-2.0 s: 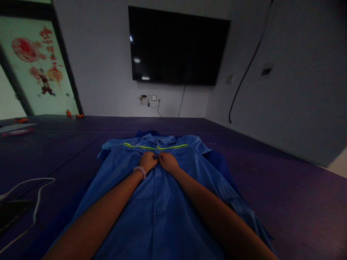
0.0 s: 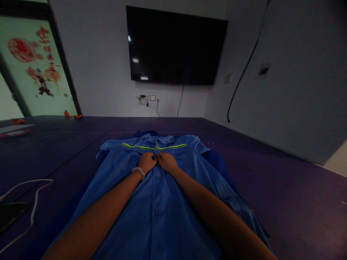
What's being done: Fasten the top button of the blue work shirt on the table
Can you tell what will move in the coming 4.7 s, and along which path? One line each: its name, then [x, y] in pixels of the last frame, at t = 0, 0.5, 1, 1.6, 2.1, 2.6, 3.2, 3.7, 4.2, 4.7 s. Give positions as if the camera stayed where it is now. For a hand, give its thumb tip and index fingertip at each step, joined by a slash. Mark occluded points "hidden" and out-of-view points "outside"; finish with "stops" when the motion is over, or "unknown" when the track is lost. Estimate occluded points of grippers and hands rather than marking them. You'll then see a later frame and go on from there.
left hand: [156, 158]/[155, 162] [155, 158]/[155, 161] [155, 157]/[154, 161] [156, 156]/[154, 161] [156, 156]/[156, 158] [157, 156]/[157, 156] [156, 157]/[157, 157] stops

